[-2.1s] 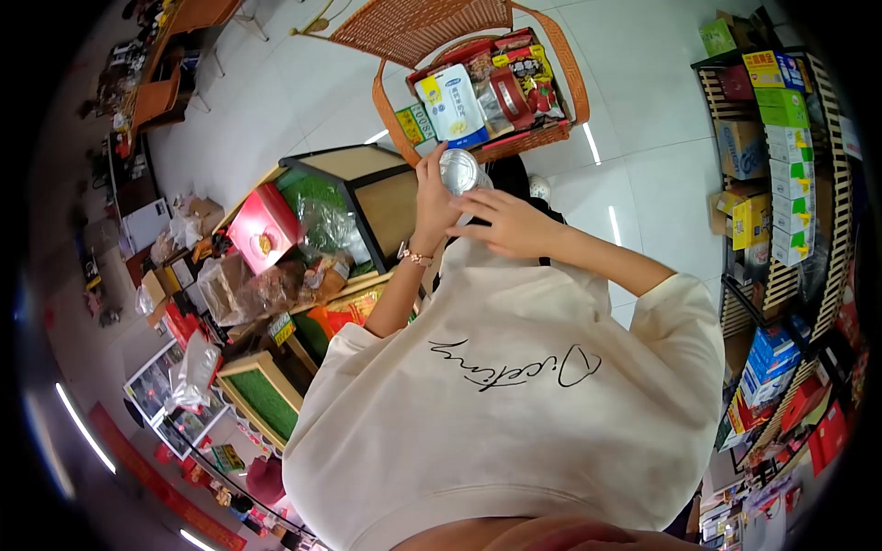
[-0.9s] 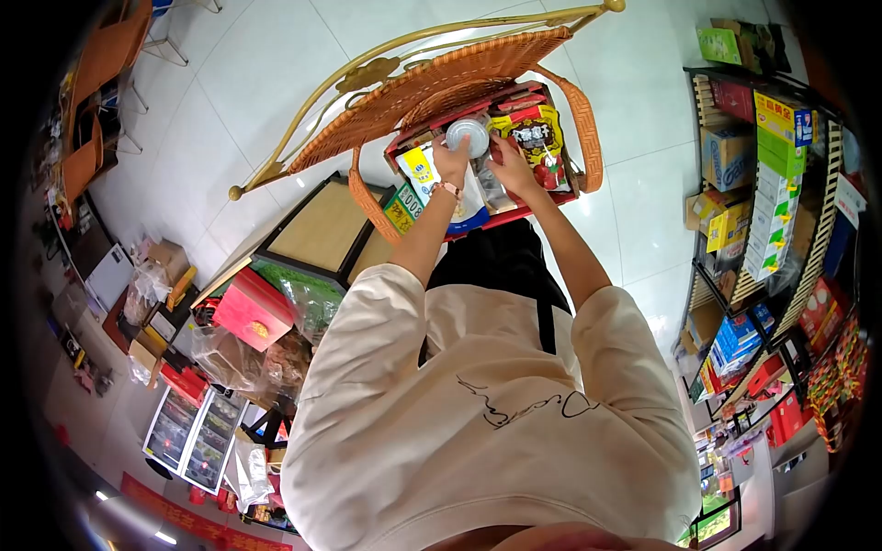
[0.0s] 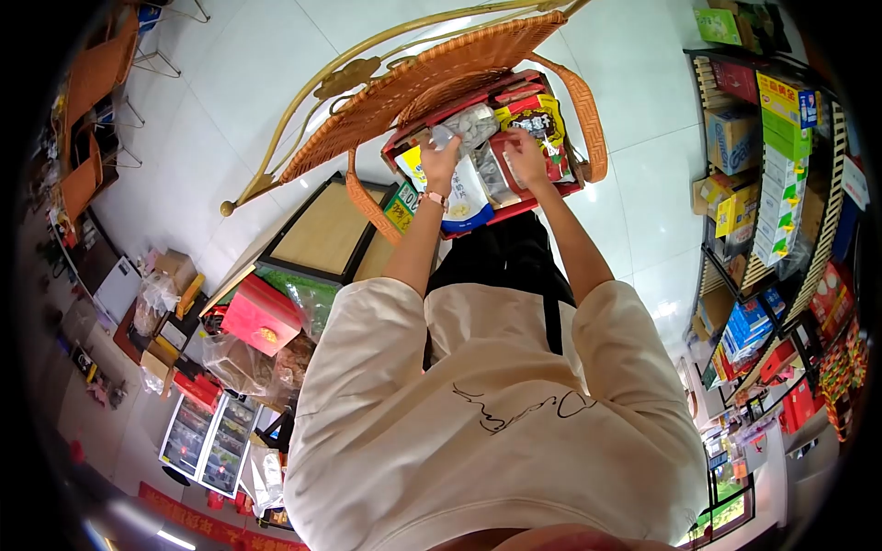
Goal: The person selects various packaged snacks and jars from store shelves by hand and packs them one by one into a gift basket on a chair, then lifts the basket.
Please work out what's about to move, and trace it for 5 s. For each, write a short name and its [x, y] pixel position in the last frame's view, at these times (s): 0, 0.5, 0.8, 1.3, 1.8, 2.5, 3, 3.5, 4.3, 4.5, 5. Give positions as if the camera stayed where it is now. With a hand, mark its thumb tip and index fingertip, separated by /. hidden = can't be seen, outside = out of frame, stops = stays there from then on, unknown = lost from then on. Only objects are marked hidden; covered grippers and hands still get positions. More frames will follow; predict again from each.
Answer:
left hand: [456, 138]/[432, 135] [452, 135]/[447, 132] [451, 135]/[447, 128] [406, 194]/[397, 184] [536, 281]/[530, 275] [550, 359]/[546, 351] [526, 531]/[509, 539] [525, 528]/[517, 534] [487, 502]/[482, 503] [492, 510]/[487, 510] [520, 516]/[518, 518]
right hand: [506, 143]/[509, 130] [487, 145]/[479, 121] [491, 130]/[483, 113] [516, 142]/[517, 127] [629, 221]/[630, 214] [487, 303]/[472, 285] [500, 481]/[498, 476] [522, 341]/[522, 333] [499, 422]/[498, 419] [504, 425]/[503, 422] [515, 419]/[513, 414]

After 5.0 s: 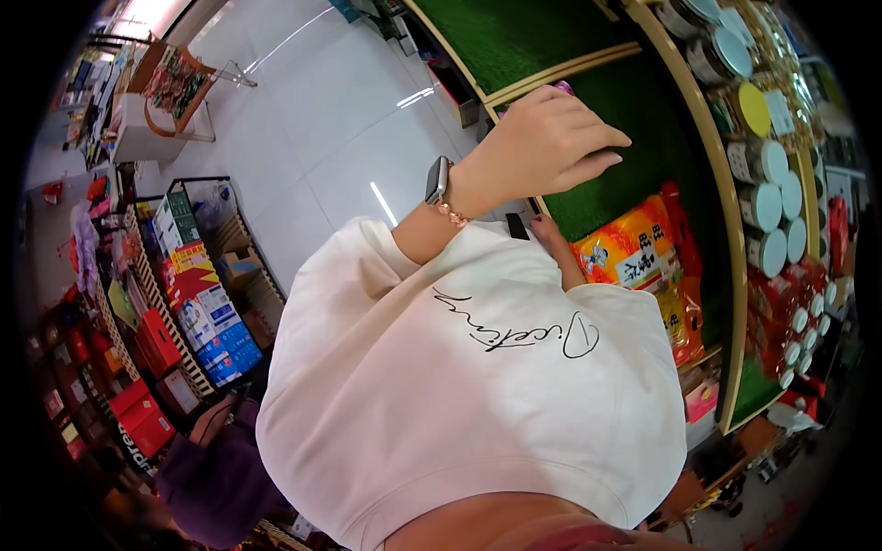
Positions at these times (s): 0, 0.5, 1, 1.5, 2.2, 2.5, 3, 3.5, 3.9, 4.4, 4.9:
left hand: [610, 159]/[619, 145] [489, 80]/[493, 65] [501, 57]/[505, 46] outside outside outside outside outside outside outside outside
right hand: [530, 221]/[531, 218] [500, 200]/[501, 199] [501, 171]/[501, 171] [482, 72]/[474, 66] [428, 38]/outside [425, 59]/outside [431, 39]/outside [464, 12]/outside outside outside outside

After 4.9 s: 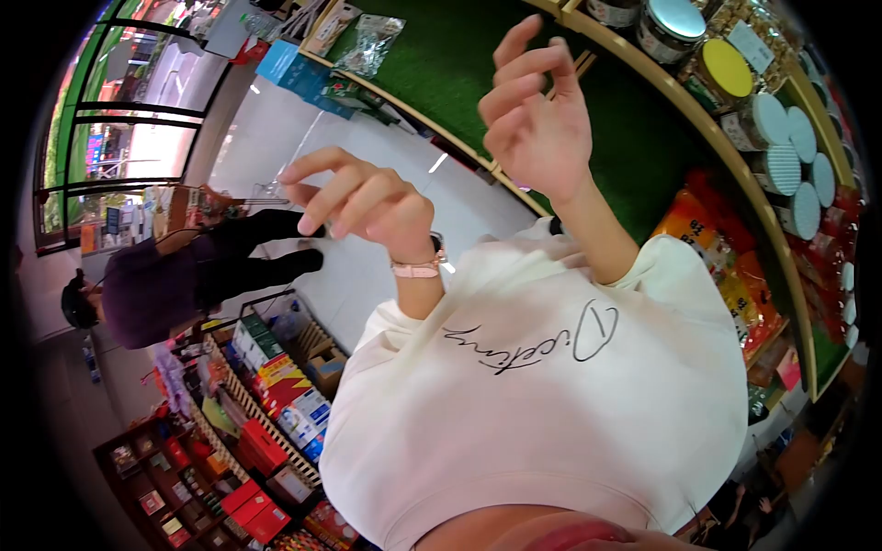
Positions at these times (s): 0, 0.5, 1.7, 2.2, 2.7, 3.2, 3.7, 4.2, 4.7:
left hand: [292, 188]/[281, 177] [627, 211]/[599, 95] [555, 145]/[536, 128] [547, 140]/[533, 124] [544, 130]/[527, 118] [553, 137]/[534, 115] [635, 192]/[630, 90] [625, 150]/[610, 85] [563, 140]/[541, 70]
right hand: [559, 48]/[540, 24] [657, 56]/[654, 31] [658, 53]/[662, 74] [650, 49]/[656, 71] [644, 41]/[650, 66] [655, 41]/[666, 64] [700, 21]/[699, 33] [639, 18]/[651, 41] [564, 1]/[586, 36]

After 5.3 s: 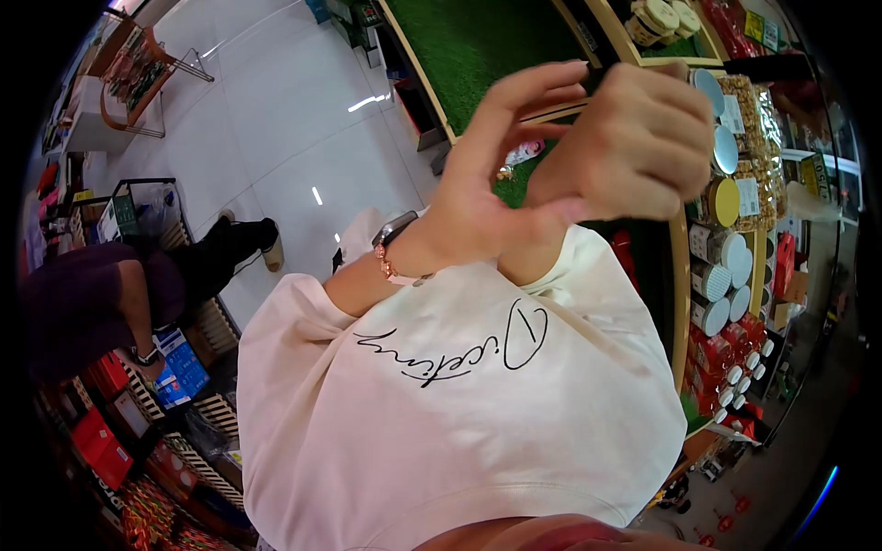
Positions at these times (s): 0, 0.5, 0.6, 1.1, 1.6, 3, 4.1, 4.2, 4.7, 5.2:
left hand: [580, 213]/[570, 68] [427, 191]/[459, 65] [397, 143]/[422, 56] outside outside outside outside outside outside outside
right hand: [706, 93]/[699, 166] [637, 100]/[584, 162] [589, 126]/[488, 141] outside outside outside [342, 20]/[343, 28] [333, 25]/[335, 34] unknown

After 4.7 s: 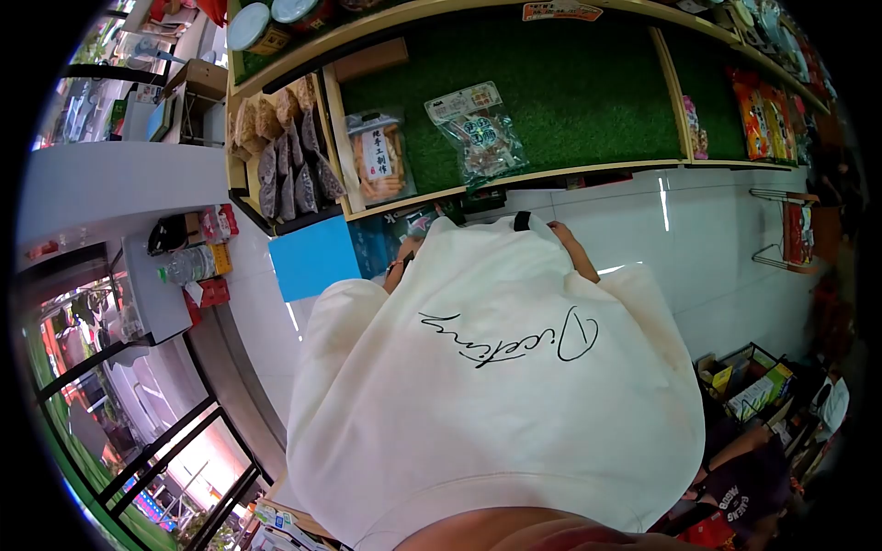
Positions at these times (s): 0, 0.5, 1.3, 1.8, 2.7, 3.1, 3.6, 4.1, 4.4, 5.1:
left hand: [413, 242]/[415, 242] [439, 198]/[439, 192] [524, 183]/[528, 178] [551, 199]/[565, 190] [558, 233]/[531, 229] [566, 233]/[542, 227] [554, 198]/[565, 181] [427, 230]/[424, 226] [412, 260]/[410, 261] [426, 243]/[426, 242]

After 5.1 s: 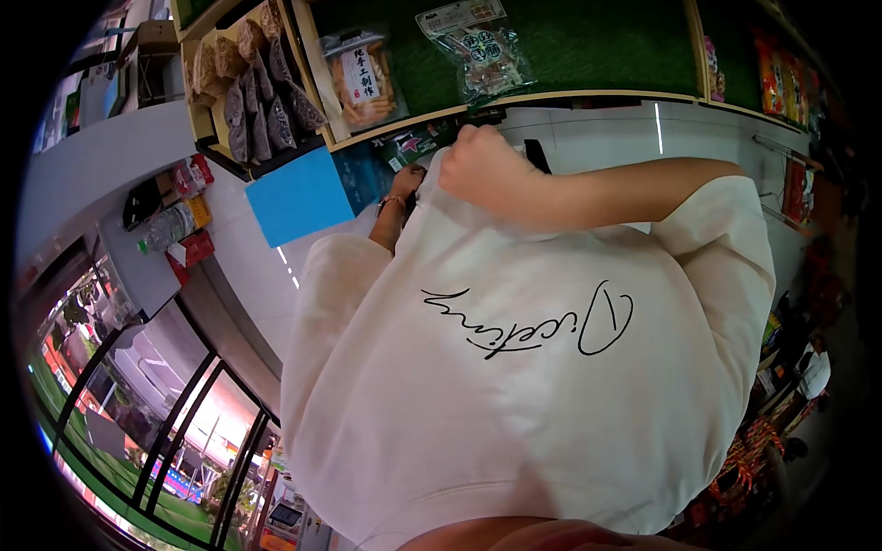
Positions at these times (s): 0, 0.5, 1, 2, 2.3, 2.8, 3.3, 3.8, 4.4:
clear snack bag with green label: [478, 50] [478, 50] [478, 50] [522, 20] [572, 11] [668, 34] [749, 228] [759, 326] [797, 343]
left hand: [423, 168]/[422, 168] [416, 170]/[415, 170] [406, 159]/[406, 157] [472, 73]/[457, 83] [508, 64]/[496, 73] [582, 63]/[571, 65] [660, 193]/[644, 194] [721, 251]/[714, 263] [757, 267]/[748, 265]
right hand: [487, 177]/[485, 176] [450, 194]/[443, 217] [411, 152]/[411, 145] [559, 107]/[560, 100] [583, 94]/[583, 87] [612, 107]/[614, 101] [667, 212]/[649, 191] [686, 285]/[682, 265] [739, 305]/[737, 298]

